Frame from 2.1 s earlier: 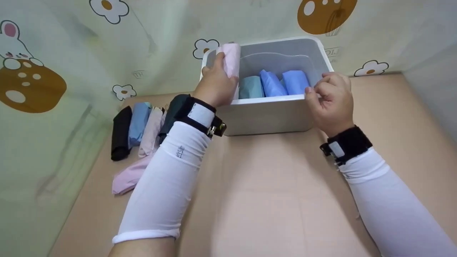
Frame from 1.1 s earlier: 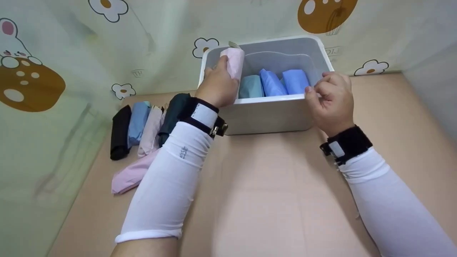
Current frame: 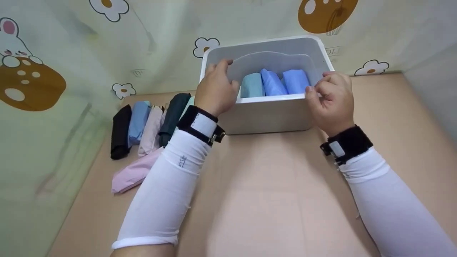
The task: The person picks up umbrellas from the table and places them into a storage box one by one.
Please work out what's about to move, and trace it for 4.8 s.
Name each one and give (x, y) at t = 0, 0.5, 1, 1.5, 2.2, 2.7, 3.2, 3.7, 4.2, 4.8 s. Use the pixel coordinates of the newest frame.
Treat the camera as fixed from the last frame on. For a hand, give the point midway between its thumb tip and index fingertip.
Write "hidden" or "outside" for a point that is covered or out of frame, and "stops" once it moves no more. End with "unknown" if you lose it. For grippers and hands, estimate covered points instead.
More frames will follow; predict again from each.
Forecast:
pink umbrella with wrist loop: (138, 172) (138, 172) (138, 172) (138, 172) (138, 172) (138, 172) (138, 172) (138, 172) (121, 175) (122, 184)
left hand: (230, 72) (227, 89) (198, 109) (177, 135) (174, 138) (172, 137) (172, 140) (174, 148) (171, 150) (169, 150)

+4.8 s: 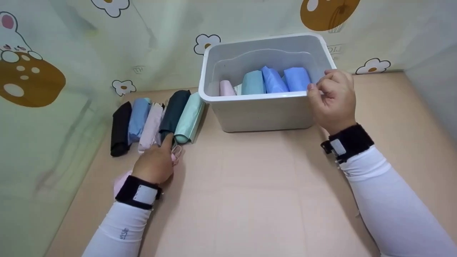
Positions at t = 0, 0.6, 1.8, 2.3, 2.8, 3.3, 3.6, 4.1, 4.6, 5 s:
pink umbrella with wrist loop: (124, 180) (179, 152) (171, 104) (192, 84) (207, 75) (222, 72) (223, 73) (246, 83) stops
left hand: (169, 148) (178, 150) (216, 108) (233, 96) (248, 92) (258, 94) (259, 91) (248, 79) (242, 79) (243, 83)

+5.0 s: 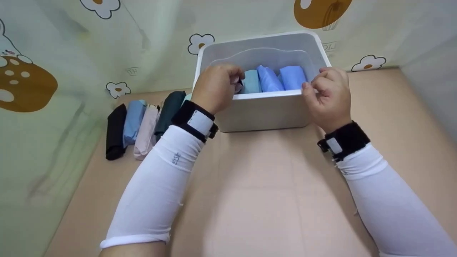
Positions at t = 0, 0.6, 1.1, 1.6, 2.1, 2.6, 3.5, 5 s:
left hand: (238, 83) (240, 90) (231, 86) (194, 104) (164, 133) (159, 141) (153, 138) (154, 138)

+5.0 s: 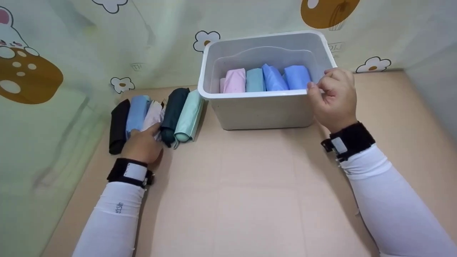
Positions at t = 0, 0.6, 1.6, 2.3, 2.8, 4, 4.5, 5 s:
pale pink umbrella with cream trim: (152, 119) (151, 114) (209, 70) (238, 64) (246, 69) (257, 76) (257, 76) (253, 78)
left hand: (157, 134) (150, 124) (205, 91) (233, 76) (239, 77) (253, 84) (253, 85) (250, 75)

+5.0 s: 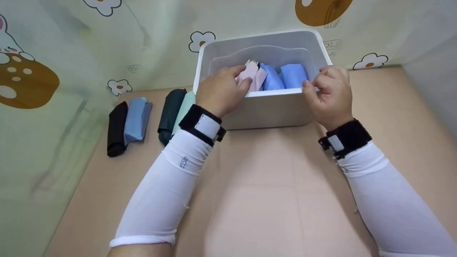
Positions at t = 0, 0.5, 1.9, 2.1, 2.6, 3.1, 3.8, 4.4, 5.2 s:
mint green umbrella: (184, 109) (184, 109) (184, 109) (184, 109) (187, 113) (188, 112) (189, 113) (187, 110) (181, 94)
left hand: (245, 75) (228, 88) (186, 127) (186, 128) (186, 124) (184, 123) (184, 122) (178, 118) (171, 105)

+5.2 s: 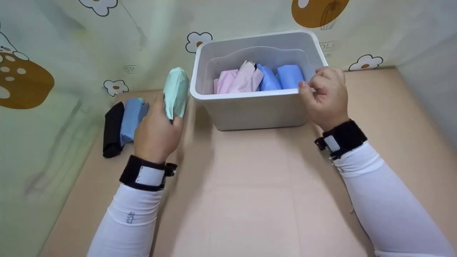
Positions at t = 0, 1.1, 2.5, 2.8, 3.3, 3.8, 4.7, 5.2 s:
mint green umbrella: (176, 95) (216, 54) (264, 63) (266, 65) (270, 67) (280, 72) stops
left hand: (167, 105) (208, 72) (258, 71) (260, 69) (267, 68) (278, 73) (280, 84) (278, 75)

